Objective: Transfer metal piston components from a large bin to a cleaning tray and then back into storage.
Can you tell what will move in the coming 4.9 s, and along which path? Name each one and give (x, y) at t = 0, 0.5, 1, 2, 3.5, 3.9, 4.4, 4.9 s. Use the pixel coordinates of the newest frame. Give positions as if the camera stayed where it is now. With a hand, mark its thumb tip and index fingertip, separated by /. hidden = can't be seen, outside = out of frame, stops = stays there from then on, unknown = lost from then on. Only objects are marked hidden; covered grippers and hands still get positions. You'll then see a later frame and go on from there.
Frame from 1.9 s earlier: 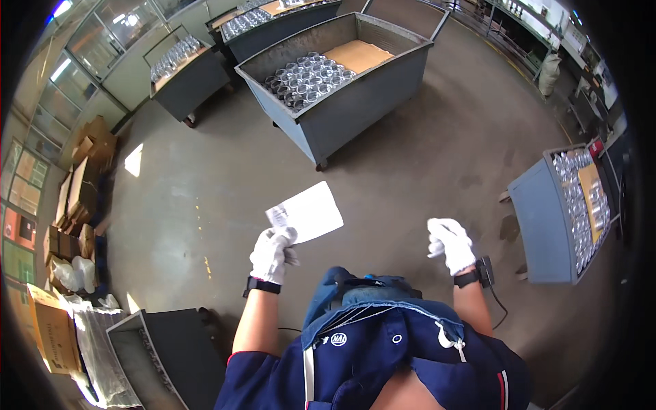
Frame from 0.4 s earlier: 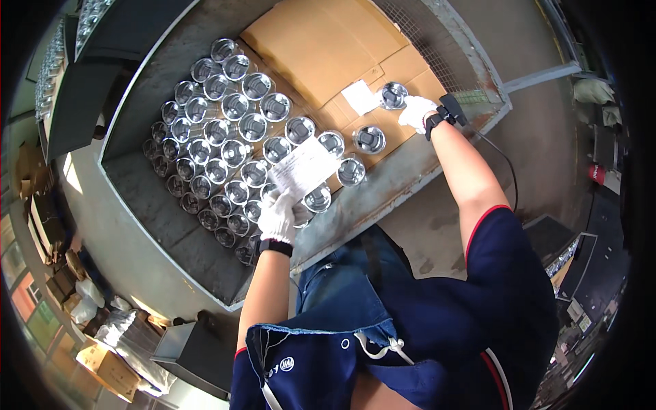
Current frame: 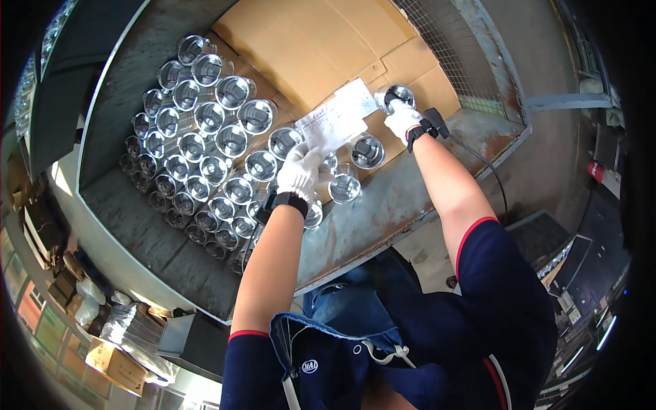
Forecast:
white paper slip: (332, 123) (343, 96) (343, 96) hidden hidden hidden hidden hidden
metal piston: (397, 99) (393, 93) (377, 108) hidden hidden hidden hidden hidden
left hand: (319, 151)/(324, 150) (291, 226)/(297, 228) (282, 294)/(279, 277) outside (323, 398)/(327, 396) stops
right hand: (387, 123)/(389, 107) (386, 109)/(390, 99) (333, 165)/(338, 158) (276, 357)/(272, 349) (290, 389)/(288, 386) (301, 393)/(300, 392) (299, 390)/(299, 389) (290, 375)/(289, 374)

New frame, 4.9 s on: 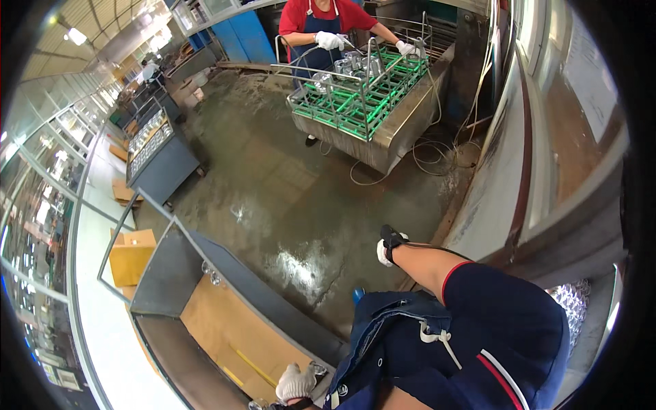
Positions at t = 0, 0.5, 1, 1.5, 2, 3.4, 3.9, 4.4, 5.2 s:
metal air gun with hose: (421, 49) (421, 49) (421, 49) (421, 49) (421, 49) (502, 55) (479, 35) stops
left hand: (310, 365)/(296, 368) (289, 257)/(277, 268) (328, 151)/(313, 150) (340, 87)/(329, 74) (350, 85)/(343, 86) (342, 83)/(335, 89) (348, 80)/(336, 78) (344, 66)/(331, 85) (357, 74)/(349, 86)
right hand: (394, 259)/(398, 256) (433, 238)/(437, 238) (440, 244)/(444, 245) (439, 147)/(453, 147) (429, 62)/(445, 58) (492, 70)/(495, 68) (406, 57)/(404, 56) (398, 63)/(402, 64) (400, 65)/(402, 65)

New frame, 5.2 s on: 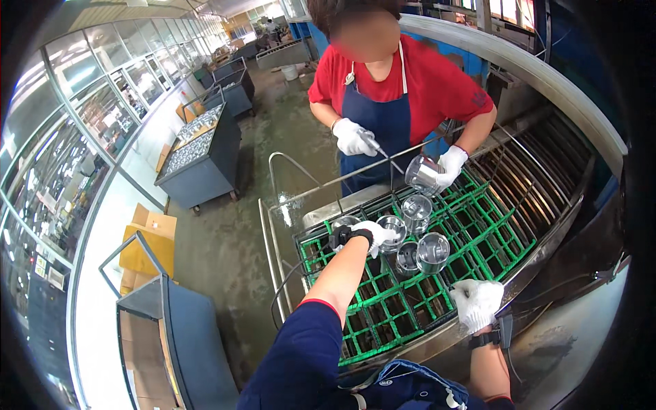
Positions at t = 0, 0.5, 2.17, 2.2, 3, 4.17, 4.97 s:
metal piston: (345, 228) hidden (354, 227) (356, 227) (269, 310) outside outside
metal piston: (391, 232) (394, 235) (394, 242) (396, 241) (260, 272) outside outside
metal piston: (433, 252) (433, 252) (433, 252) (433, 252) (433, 252) (420, 245) (212, 339)
metal piston: (416, 212) (416, 212) (416, 212) (416, 212) (416, 212) (417, 209) (177, 323)
left hand: (399, 238)/(380, 247) (391, 237)/(382, 243) (394, 243)/(376, 241) (391, 241)/(376, 240) (237, 290)/(238, 263) outside outside
right hand: (454, 291)/(460, 289) (454, 287)/(459, 285) (456, 289)/(461, 288) (457, 289)/(461, 288) (447, 271)/(472, 242) (428, 218)/(424, 210) (186, 348)/(179, 320)

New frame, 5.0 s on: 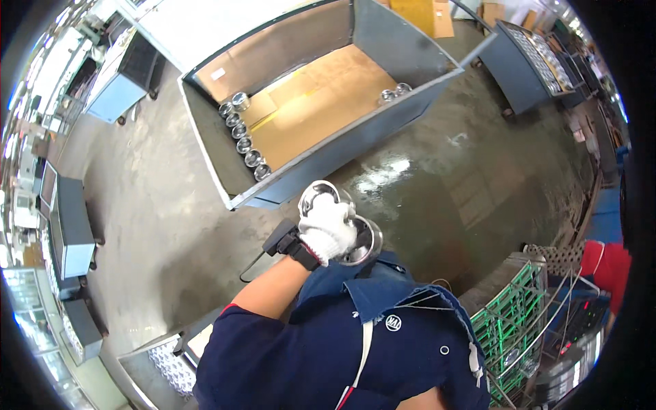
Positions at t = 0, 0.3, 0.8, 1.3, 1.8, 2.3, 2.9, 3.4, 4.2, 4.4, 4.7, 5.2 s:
metal piston: (360, 241) (314, 209) (267, 168) (302, 175) (300, 185) (296, 179) (296, 179) hidden hidden hidden hidden hidden
metal piston: (322, 201) (269, 183) (230, 153) (281, 156) (283, 159) (286, 162) (286, 162) (286, 162) hidden hidden hidden hidden
metal piston: (530, 283) (537, 193) (346, 86) (318, 120) (280, 147) (274, 146) (274, 146) (274, 146) hidden hidden hidden hidden
metal piston: (555, 256) (546, 132) (344, 58) (313, 100) (274, 130) (266, 132) (266, 132) (266, 132) hidden hidden hidden hidden
left hand: (349, 223)/(347, 214) (294, 197)/(295, 188) (255, 159)/(251, 152) (298, 165)/(297, 168) (308, 182)/(305, 183) (315, 158)/(313, 157) (286, 181)/(270, 172) (313, 224)/(299, 215) (412, 193)/(409, 169) (408, 204)/(410, 183) (420, 213)/(429, 193) (485, 341)/(524, 320)
right hand: (565, 346)/(577, 328) (537, 187)/(541, 158) (351, 76)/(345, 72) (321, 115)/(317, 115) (280, 145)/(280, 145) (288, 146)/(279, 141) (314, 136)/(309, 128) (346, 159)/(340, 149) (447, 200)/(447, 193) (437, 261)/(443, 256) (408, 368)/(408, 372) (504, 407)/(513, 408)

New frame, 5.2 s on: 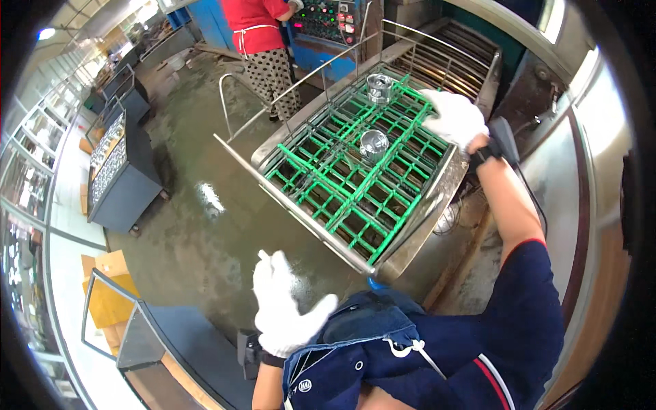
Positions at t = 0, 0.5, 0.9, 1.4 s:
metal piston: (373, 146) (370, 153) (367, 145) (365, 114)
left hand: (326, 301)/(283, 258) (371, 260)/(374, 237) (363, 248)/(367, 234) (364, 251)/(367, 233)
right hand: (431, 122)/(429, 97) (369, 139)/(376, 138) (359, 130)/(364, 132) (377, 99)/(380, 94)

